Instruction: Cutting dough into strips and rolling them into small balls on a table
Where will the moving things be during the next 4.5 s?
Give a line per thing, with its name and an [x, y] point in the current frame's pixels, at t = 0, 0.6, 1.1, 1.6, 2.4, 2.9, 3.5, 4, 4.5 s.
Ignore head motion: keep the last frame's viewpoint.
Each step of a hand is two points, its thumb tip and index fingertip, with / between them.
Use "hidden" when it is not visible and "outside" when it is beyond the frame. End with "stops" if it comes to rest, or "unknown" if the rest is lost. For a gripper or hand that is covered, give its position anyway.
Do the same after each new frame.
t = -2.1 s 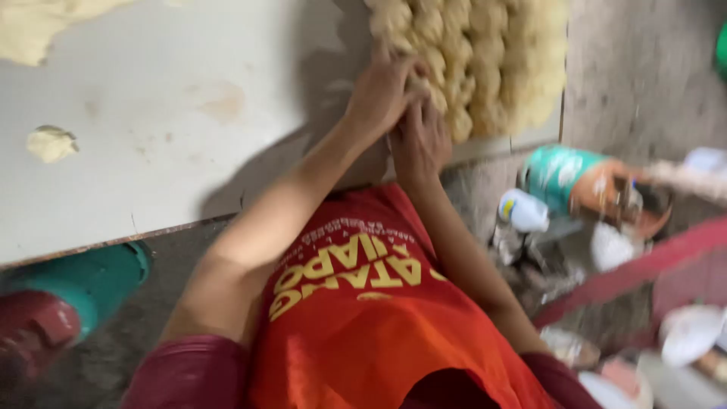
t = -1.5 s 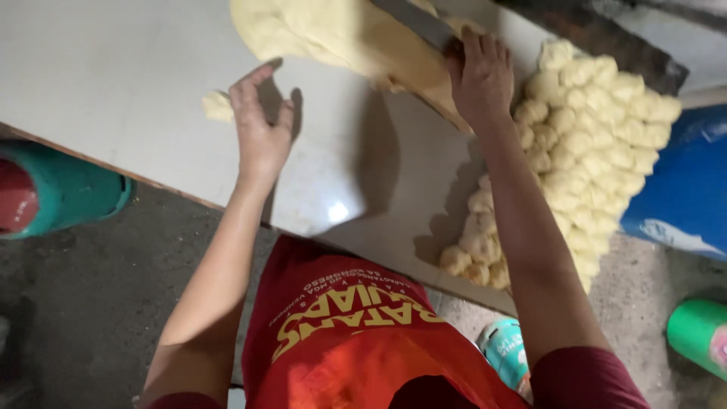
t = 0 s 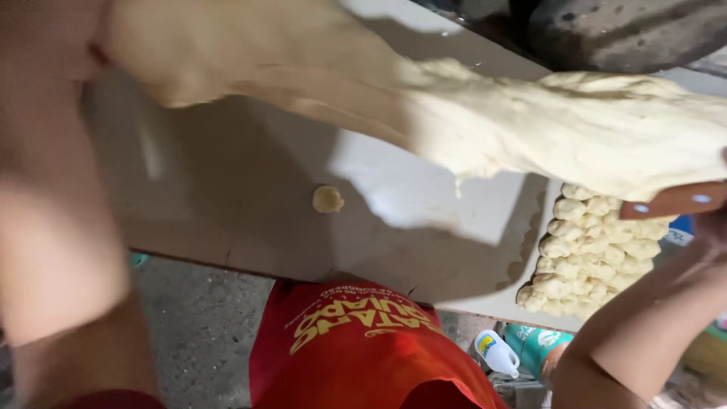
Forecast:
large dough slab: [420, 108] [324, 108] [332, 116] [379, 112] [379, 112] [395, 117] [411, 130] [379, 108] [333, 94]
wooden-handled knife: [670, 201] [516, 161] [195, 97] [452, 176] [482, 185] [450, 179] [531, 214] [413, 174] [348, 145]
left hand: [201, 15]/[181, 10] [199, 132]/[165, 98] [198, 161]/[192, 162] [318, 169]/[292, 161] [429, 197]/[429, 182] [465, 200]/[456, 198] [442, 248]/[438, 239] [368, 217]/[345, 203] [223, 149]/[160, 170]
right hand: [718, 153]/[718, 153] [495, 166]/[523, 147] [226, 101]/[149, 101] [448, 162]/[418, 158] [519, 212]/[500, 193] [494, 193]/[471, 188] [554, 235]/[541, 213] [457, 190]/[422, 181] [391, 166]/[349, 142]

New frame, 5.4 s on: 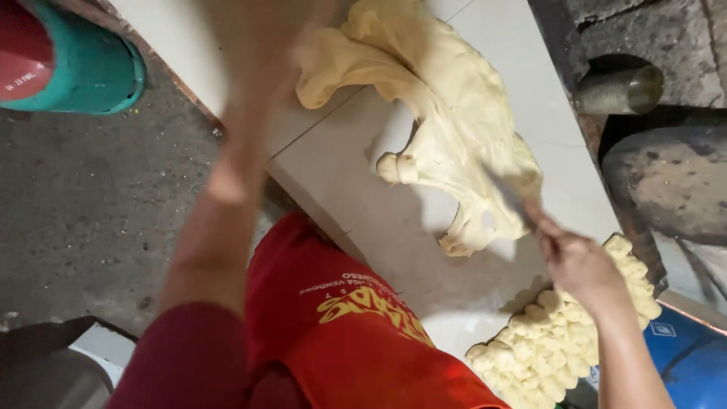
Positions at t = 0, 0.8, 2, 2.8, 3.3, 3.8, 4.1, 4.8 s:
wooden-handled knife: [520, 207] [479, 155] [522, 244] [550, 200] stops
long dough strip: hidden [363, 123] [367, 202] [410, 218] [447, 223] [436, 211] [447, 191] [419, 224]
left hand: [328, 21]/outside [298, 159]/[283, 114] [369, 244]/[387, 199] [422, 236]/[400, 215] [425, 273]/[467, 249] [360, 182]/[377, 142] [433, 167]/[452, 120] [410, 251]/[453, 216]
right hand: [540, 231]/[525, 200] [498, 184]/[478, 150] [558, 273]/[543, 268] [446, 254]/[454, 248] [509, 321]/[524, 308] [420, 236]/[461, 229] [441, 187]/[493, 203] [517, 289]/[518, 300]

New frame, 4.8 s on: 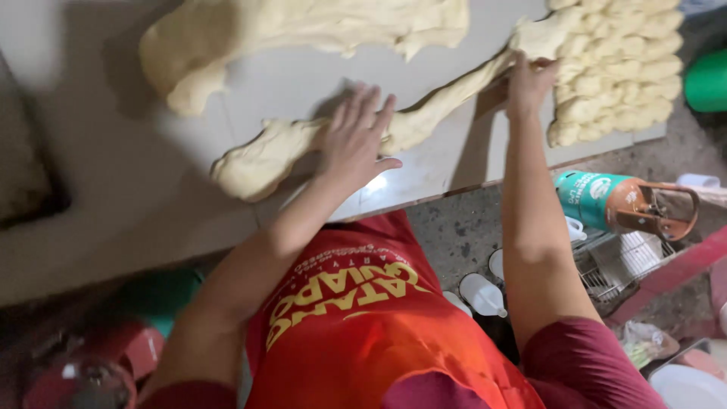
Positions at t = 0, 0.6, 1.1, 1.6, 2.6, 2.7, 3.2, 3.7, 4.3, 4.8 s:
long dough strip: [392, 131] [346, 54] [348, 81] [355, 97] [447, 66] [423, 73] [403, 62] [361, 71] [365, 83] [359, 86]
small dough ball: hidden hidden hidden hidden [672, 58] [647, 57] outside outside stops
left hand: [400, 163]/[389, 104] [354, 109]/[323, 28] [421, 137]/[425, 95] [353, 112]/[322, 103] [601, 68]/[575, 100] [577, 89]/[567, 77] [598, 79]/[584, 98] [532, 36]/[527, 24] [479, 77]/[467, 80] [507, 74]/[494, 66]
right hand: [523, 56]/[536, 61] [510, 50]/[519, 36] [513, 111]/[529, 107] unknown

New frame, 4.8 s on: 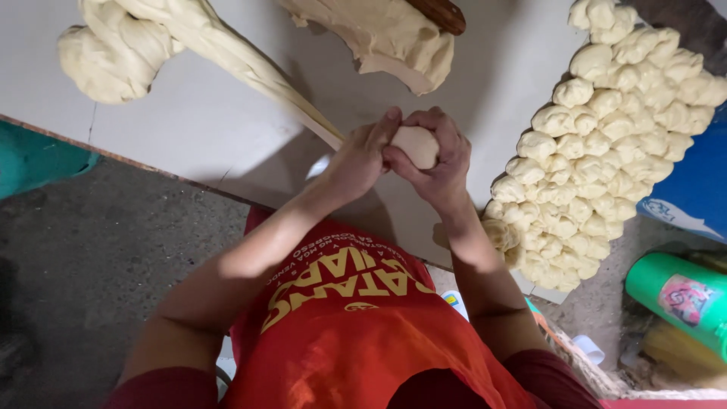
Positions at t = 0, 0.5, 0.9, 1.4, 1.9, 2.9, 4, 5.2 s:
long dough strip: [222, 48] [225, 42] [220, 17] [214, 41] [231, 110] [239, 95] [235, 126] [238, 122]
small dough ball: [415, 148] [471, 83] [548, 75] [576, 41] [576, 41] [576, 41] [576, 41] hidden
small dough ball: hidden hidden hidden hidden [469, 215] [560, 64] [556, 72] [556, 72]
small dough ball: hidden hidden hidden hidden hidden hidden [454, 172] [543, 99]
left hand: [402, 152]/[397, 134] [415, 166]/[402, 177] [403, 128]/[404, 111] [323, 108]/[322, 94] [451, 172]/[458, 180] [422, 142]/[443, 87] [418, 204]/[395, 226] [385, 161]/[377, 135]
right hand: [382, 151]/[408, 123] [443, 84]/[483, 56] [534, 87]/[560, 66] [386, 124]/[390, 112] [431, 203]/[463, 176] [541, 79]/[586, 53] [433, 152]/[446, 155] [411, 155]/[415, 123]

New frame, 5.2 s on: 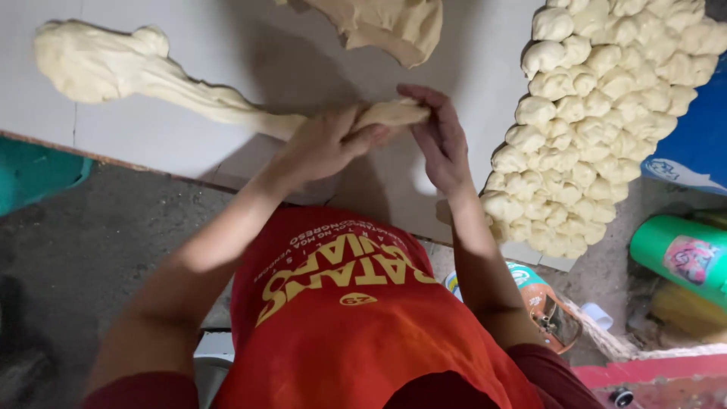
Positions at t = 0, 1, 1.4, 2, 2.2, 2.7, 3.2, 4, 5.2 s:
long dough strip: [227, 108] [223, 121] [216, 116] [216, 117] [216, 115] [218, 117] [205, 116] [204, 120] [197, 132]
small dough ball: hidden hidden hidden [403, 140] [413, 131] [405, 130] [406, 128] [524, 83] [524, 83]
left hand: [384, 137]/[373, 113] [423, 130]/[417, 92] [372, 121]/[367, 105] [381, 143]/[381, 131] [386, 158]/[381, 148] [387, 127]/[368, 67] [314, 156]/[307, 104] [345, 118]/[349, 112] [4, 32]/outside
right hand: [410, 127]/[412, 94] [418, 143]/[423, 122] [456, 120]/[479, 80] [378, 134]/[394, 127] [394, 122]/[406, 118] [376, 169]/[384, 135] [406, 142]/[410, 123] [404, 178]/[419, 172] [365, 59]/[406, 42]

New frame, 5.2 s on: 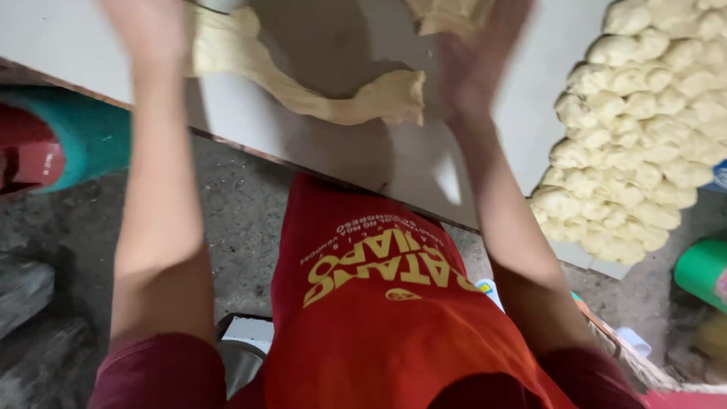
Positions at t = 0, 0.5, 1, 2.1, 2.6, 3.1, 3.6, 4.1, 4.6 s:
long dough strip: [290, 93] [268, 81] [232, 44] [259, 67] [262, 74] [299, 66] [281, 86] [296, 98] [301, 97]
left hand: outside [249, 86]/[215, 22] [160, 36]/outside outside [349, 116]/[343, 107] [300, 62]/[294, 52] [419, 136]/[423, 111] [420, 140]/[447, 107] [410, 135]/[429, 91]
right hand: [452, 32]/[498, 15] [368, 108]/[425, 76] [190, 45]/outside unknown

